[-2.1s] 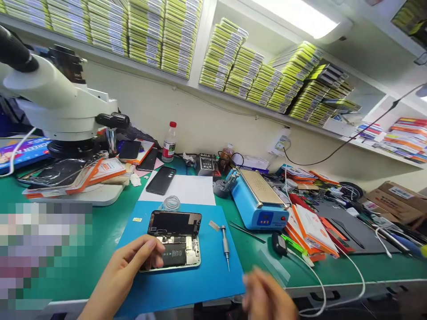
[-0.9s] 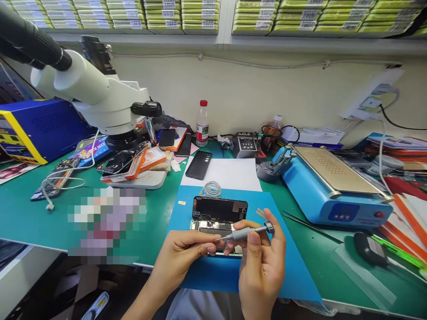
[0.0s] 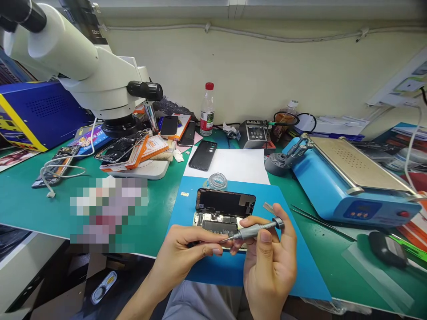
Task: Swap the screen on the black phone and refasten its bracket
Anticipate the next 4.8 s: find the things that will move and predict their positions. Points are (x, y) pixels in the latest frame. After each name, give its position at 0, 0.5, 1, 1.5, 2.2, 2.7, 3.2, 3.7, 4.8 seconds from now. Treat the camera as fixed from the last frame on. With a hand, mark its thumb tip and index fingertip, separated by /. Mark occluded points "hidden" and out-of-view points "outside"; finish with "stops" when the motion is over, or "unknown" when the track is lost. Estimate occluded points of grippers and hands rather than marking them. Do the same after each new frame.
gray precision screwdriver: (252, 231) (252, 230) (252, 230) (253, 231) (278, 217) (258, 219) (255, 217) stops
left hand: (224, 244)/(228, 241) (223, 243)/(228, 238) (224, 243)/(229, 237) (223, 245)/(228, 237) (217, 230)/(224, 229) (213, 224)/(221, 228) stops
right hand: (265, 227)/(272, 206) (265, 227)/(271, 206) (264, 226)/(270, 206) (264, 225)/(269, 206) (275, 219)/(303, 198) (254, 225)/(264, 204) (250, 223)/(260, 202) (249, 224)/(259, 202) (252, 220)/(255, 203)

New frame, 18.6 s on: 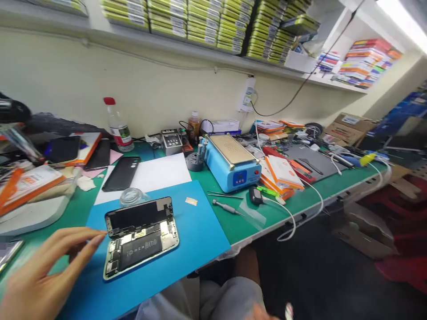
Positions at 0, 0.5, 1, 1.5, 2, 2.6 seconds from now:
gray precision screwdriver: (226, 207) (226, 207) (226, 207) (228, 188) (146, 208) (146, 212)

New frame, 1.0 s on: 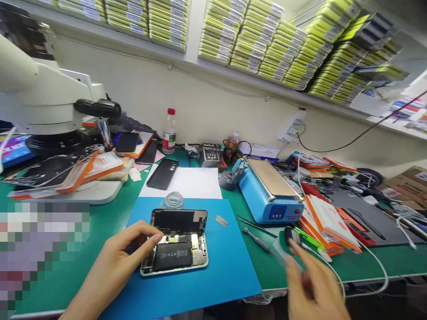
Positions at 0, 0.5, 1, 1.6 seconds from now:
gray precision screwdriver: (259, 242) (271, 227) (190, 223) (188, 226)
right hand: (274, 252)/(272, 239) (266, 225)/(263, 222) (200, 219)/(207, 203) (196, 221)/(203, 205)

